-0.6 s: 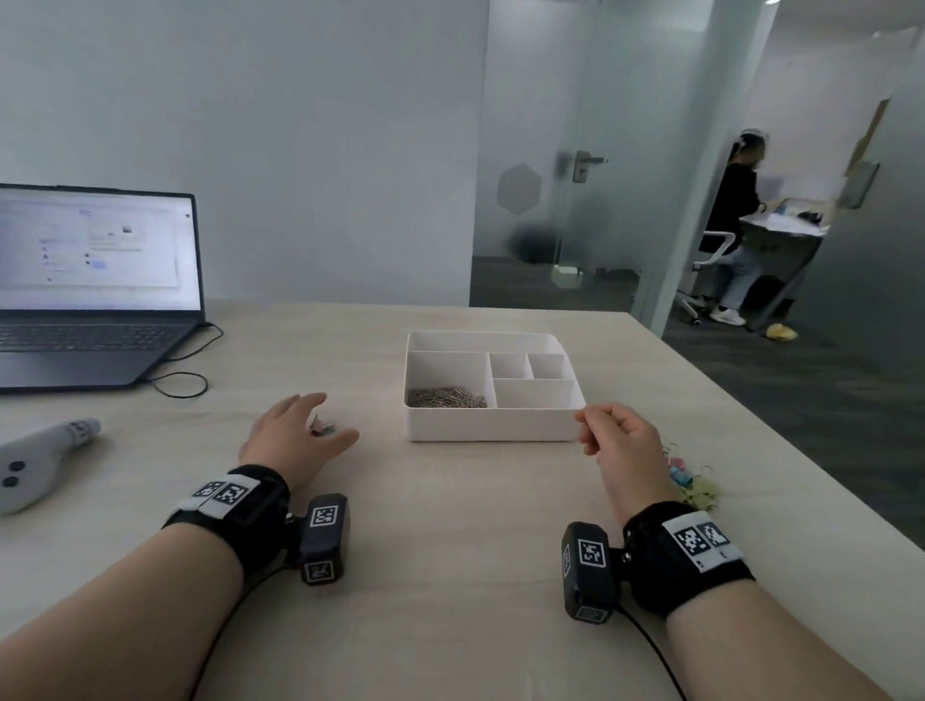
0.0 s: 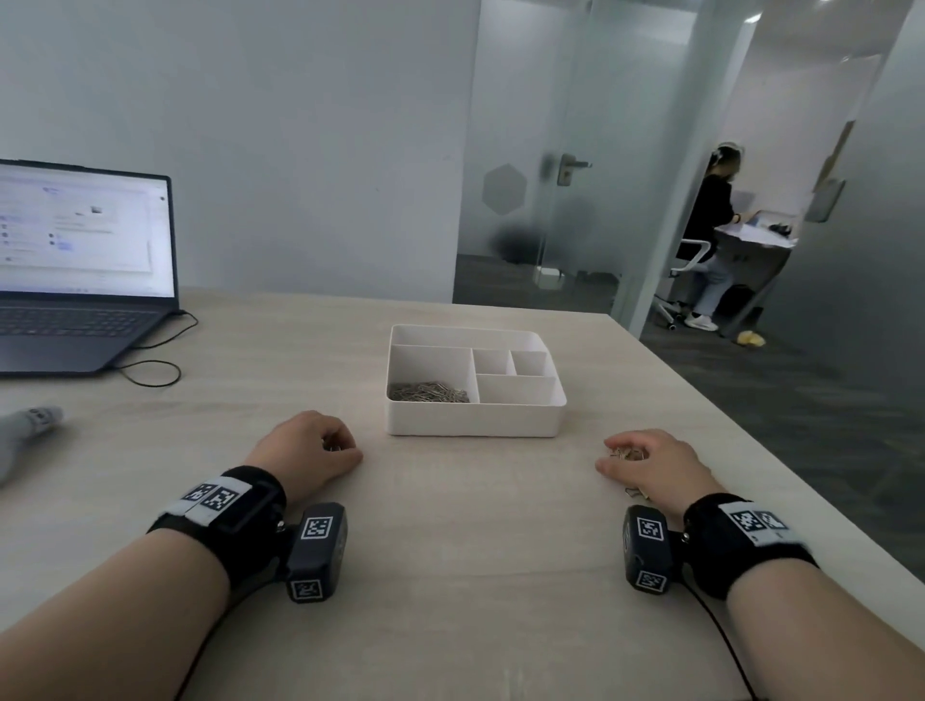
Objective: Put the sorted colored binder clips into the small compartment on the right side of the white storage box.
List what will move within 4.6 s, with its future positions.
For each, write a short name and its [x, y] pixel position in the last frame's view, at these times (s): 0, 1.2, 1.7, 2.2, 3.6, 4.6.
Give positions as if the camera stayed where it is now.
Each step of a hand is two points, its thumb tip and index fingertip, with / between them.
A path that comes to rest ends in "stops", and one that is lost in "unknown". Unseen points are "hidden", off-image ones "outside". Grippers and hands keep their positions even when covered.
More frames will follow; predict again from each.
bunch of blue and yellow binder clips: [633, 460] [549, 390] [521, 394] [521, 394] [521, 394] hidden
small bunch of yellowish binder clips: hidden [487, 378] [472, 385] [516, 380] [501, 398] hidden
teal and pink binder clips: hidden [408, 502] [408, 502] [408, 502] [420, 475] [514, 377]
left hand: [359, 453]/[348, 457] [501, 322]/[479, 362] [487, 327]/[468, 367] [540, 326]/[514, 361] [443, 493]/[434, 457] [521, 383]/[524, 364]
right hand: [594, 464]/[603, 451] [549, 353]/[558, 393] [497, 350]/[520, 381] [599, 364]/[578, 376] [549, 408]/[537, 416] [528, 377]/[521, 365]

